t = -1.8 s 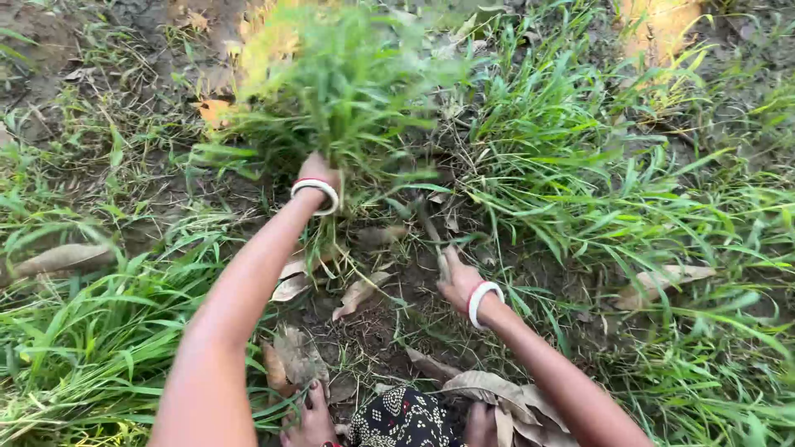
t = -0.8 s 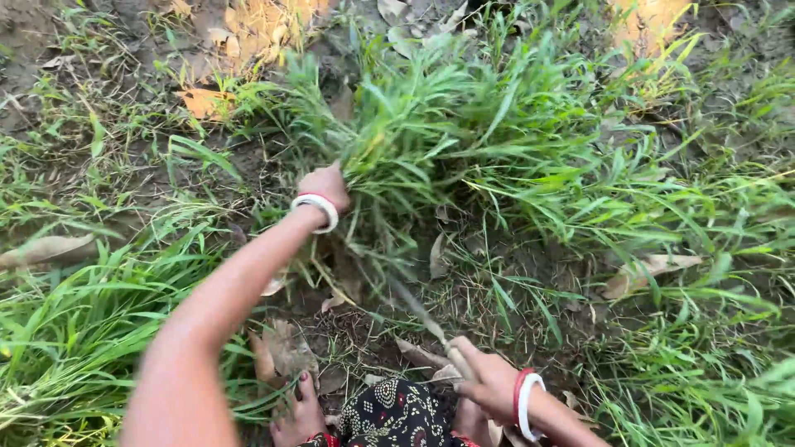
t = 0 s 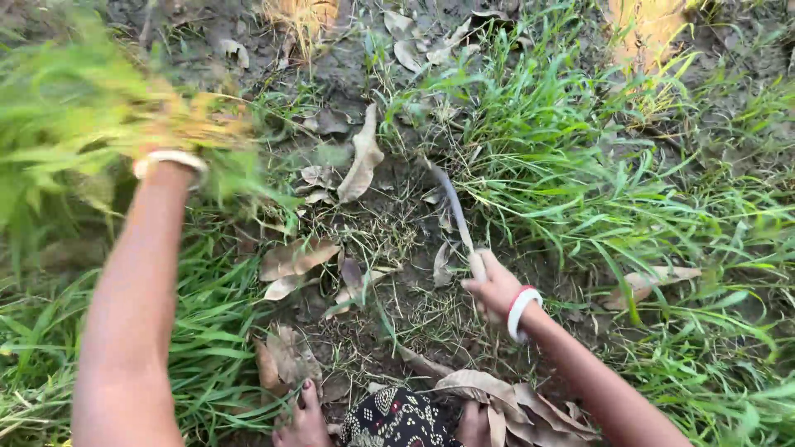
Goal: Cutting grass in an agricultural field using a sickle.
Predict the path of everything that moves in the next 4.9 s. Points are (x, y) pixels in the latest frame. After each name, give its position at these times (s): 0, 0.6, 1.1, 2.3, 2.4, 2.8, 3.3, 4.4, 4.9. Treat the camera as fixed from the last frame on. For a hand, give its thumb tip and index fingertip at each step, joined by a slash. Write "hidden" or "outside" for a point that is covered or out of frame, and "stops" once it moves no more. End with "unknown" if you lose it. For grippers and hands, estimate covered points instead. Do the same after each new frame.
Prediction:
sickle with wooden handle: (465, 233) (428, 203) (427, 258) (460, 264) (459, 264) (456, 258) (461, 286) (563, 338) (527, 312)
bunch of green grass: (99, 124) (408, 52) (455, 108) (414, 76) (444, 87) (492, 107) (454, 124) (326, 184) (326, 184)
left hand: (192, 118)/(175, 97) (393, 125)/(384, 104) (388, 151)/(391, 140) (384, 141)/(376, 126) (412, 152)/(399, 139) (435, 166)/(428, 152) (406, 184)/(393, 181) (361, 208)/(362, 184) (505, 255)/(490, 238)
right hand: (463, 285)/(470, 261) (424, 226)/(430, 196) (436, 312)/(439, 281) (446, 306)/(456, 289) (445, 296)/(454, 279) (446, 291)/(453, 270) (463, 345)/(465, 315) (554, 395)/(558, 379) (532, 362)/(529, 341)

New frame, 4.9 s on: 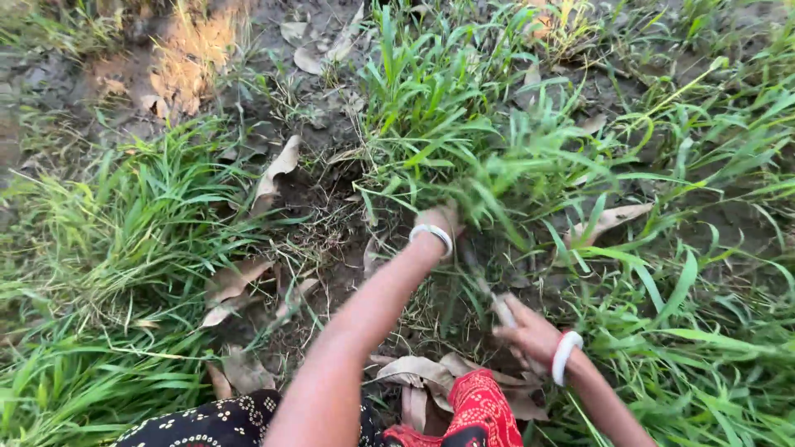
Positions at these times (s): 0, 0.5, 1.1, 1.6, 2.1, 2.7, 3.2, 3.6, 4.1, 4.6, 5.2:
sickle with wooden handle: (483, 286) (484, 304) (506, 262) (484, 252) (520, 307) (453, 251) (454, 254) (442, 243) (553, 288) (478, 239) (487, 267)
bunch of green grass: (497, 180) (502, 188) (503, 199) (528, 164) (513, 216) (441, 133) (486, 132) (524, 160) (469, 90) (486, 120) (519, 137)
left hand: (464, 230)/(447, 217) (450, 218)/(446, 218) (443, 219)/(439, 216) (487, 200)/(488, 191) (439, 225)/(451, 215) (429, 209)/(402, 163) (428, 173)/(426, 166) (449, 179)/(450, 175) (436, 146)/(424, 127) (487, 205)/(456, 161) (468, 187)/(467, 189)
right hand: (494, 336)/(492, 314) (502, 347)/(504, 309) (505, 299)/(513, 269) (481, 291)/(490, 268) (524, 371)/(528, 348) (459, 291)/(465, 266) (458, 309)/(467, 290) (448, 288)/(458, 263) (545, 356)/(555, 338) (470, 273)/(481, 252) (480, 325)/(490, 304)

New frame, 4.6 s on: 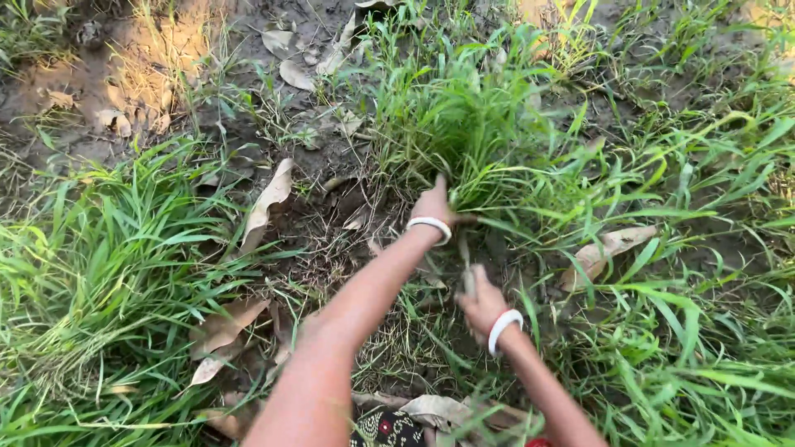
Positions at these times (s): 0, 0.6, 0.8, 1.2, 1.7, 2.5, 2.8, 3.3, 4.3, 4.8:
sickle with wooden handle: (466, 258) (475, 288) (484, 290) (522, 335) (467, 264) (486, 327) (482, 242) (421, 221) (437, 283) (519, 236)
bunch of green grass: (472, 137) (503, 154) (500, 171) (467, 125) (455, 126) (385, 85) (312, 94) (419, 109) (521, 247) (341, 9)
left hand: (474, 223)/(440, 177) (453, 204)/(451, 205) (451, 223)/(448, 216) (440, 193)/(436, 197) (442, 192)/(430, 194) (339, 141)/(339, 141) (348, 144)/(318, 152) (411, 183)/(377, 141) (457, 217)/(460, 210) (361, 71)/(322, 50)
right hand: (458, 294)/(468, 271) (471, 348)/(479, 325) (482, 354)/(490, 333) (527, 401)/(535, 369) (475, 308)/(482, 288) (503, 396)/(510, 365) (484, 297)/(495, 277) (427, 269)/(434, 244) (449, 337)/(452, 315) (531, 300)/(534, 282)

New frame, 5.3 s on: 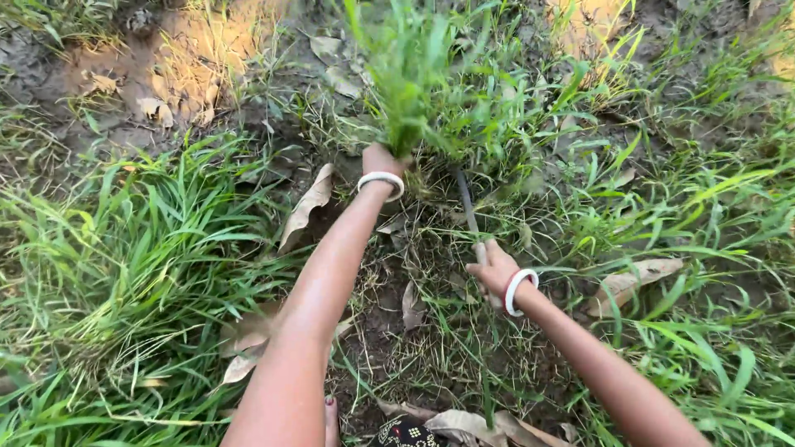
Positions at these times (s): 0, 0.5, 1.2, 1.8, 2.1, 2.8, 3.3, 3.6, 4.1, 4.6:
sickle with wooden handle: (471, 219) (457, 231) (467, 274) (485, 215) (470, 235) (466, 261) (506, 266) (461, 249) (452, 273) (508, 281)
bunch of green grass: (404, 87) (489, 123) (470, 117) (443, 97) (512, 119) (557, 208) (507, 180) (519, 170) (509, 220) (474, 134)
left hand: (413, 158)/(399, 148) (441, 172)/(431, 152) (395, 114)/(394, 102) (453, 166)/(436, 156) (479, 178)/(455, 137) (475, 188)/(478, 183) (430, 177)/(443, 164) (431, 173)/(442, 158) (424, 202)/(436, 184) (387, 145)/(388, 135)
right hand: (467, 268)/(475, 252) (449, 254)/(459, 243) (467, 341)/(473, 323) (468, 263)/(481, 247) (453, 272)/(469, 254) (455, 299)/(466, 281) (488, 303)/(497, 281) (454, 291)/(466, 267) (455, 321)/(464, 291) (507, 351)/(516, 326)

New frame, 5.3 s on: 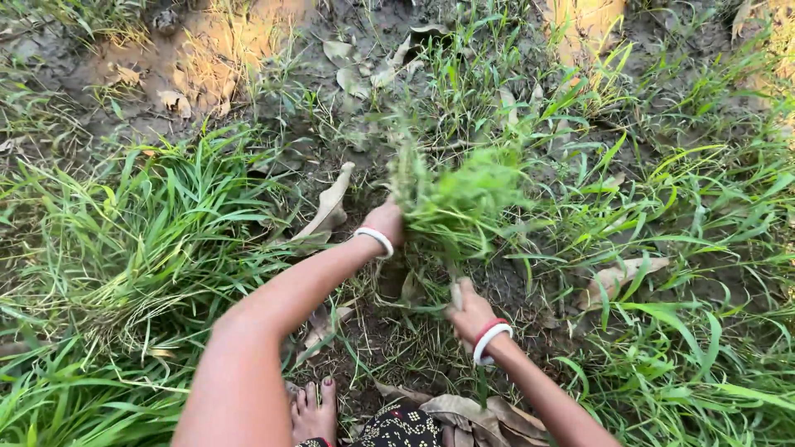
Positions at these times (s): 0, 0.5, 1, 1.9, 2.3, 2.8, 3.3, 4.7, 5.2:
sickle with wooden handle: (452, 273) (452, 263) (508, 268) (502, 241) (500, 243) (491, 285) (483, 269) (459, 172) (485, 153)
bunch of green grass: (460, 199) (477, 142) (366, 37) (477, 119) (548, 142) (572, 231) (570, 213) (426, 59) (408, 63)
left hand: (417, 234)/(411, 207) (453, 209)/(445, 199) (392, 67)/(372, 77) (489, 186)/(474, 161) (494, 179)/(491, 169) (492, 226)/(493, 223) (493, 183)/(494, 176) (449, 115)/(417, 115) (436, 110)/(413, 110)
right hand: (445, 308)/(455, 286) (447, 303)/(459, 280) (495, 341)/(505, 311) (492, 283)/(505, 265) (489, 263)/(508, 240) (495, 346)/(499, 313) (485, 322)/(494, 289) (456, 217)/(468, 182) (462, 201)/(478, 187)

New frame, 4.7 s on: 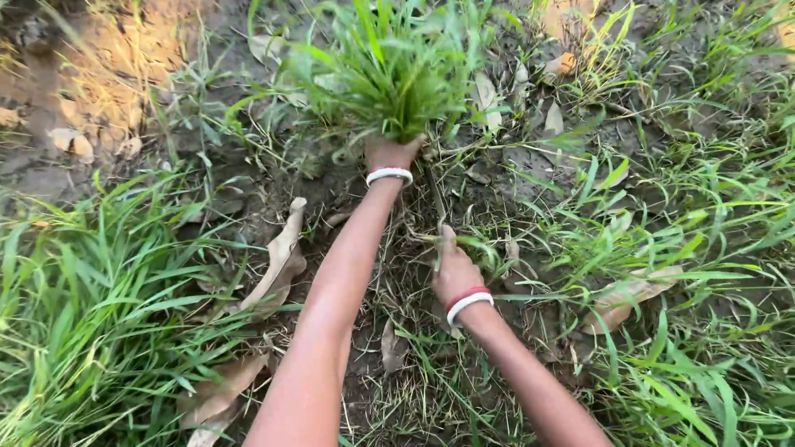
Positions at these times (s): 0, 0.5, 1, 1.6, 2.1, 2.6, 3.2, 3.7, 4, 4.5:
sickle with wooden handle: (440, 214) (468, 202) (480, 202) (480, 217) (453, 233) (462, 259) (470, 206) (453, 254) (462, 324) (537, 286)
bunch of green grass: (395, 75) (373, 80) (372, 86) (406, 74) (378, 115) (426, 99) (404, 101) (440, 123) (519, 164) (272, 28)
left hand: (426, 140)/(389, 138) (410, 135)/(385, 134) (412, 143)/(393, 146) (435, 129)/(414, 136) (421, 167)/(407, 169) (433, 170)/(419, 172) (426, 162)/(411, 163) (439, 191)/(427, 183) (467, 227)/(456, 215) (337, 104)/(315, 100)
right hand: (439, 267)/(451, 225) (443, 262)/(461, 242) (464, 264)/(485, 229) (467, 275)/(482, 241) (449, 273)/(459, 230) (462, 322)/(471, 294) (473, 254)/(475, 207) (448, 290)/(460, 250) (474, 380)/(478, 327) (525, 354)/(536, 320)

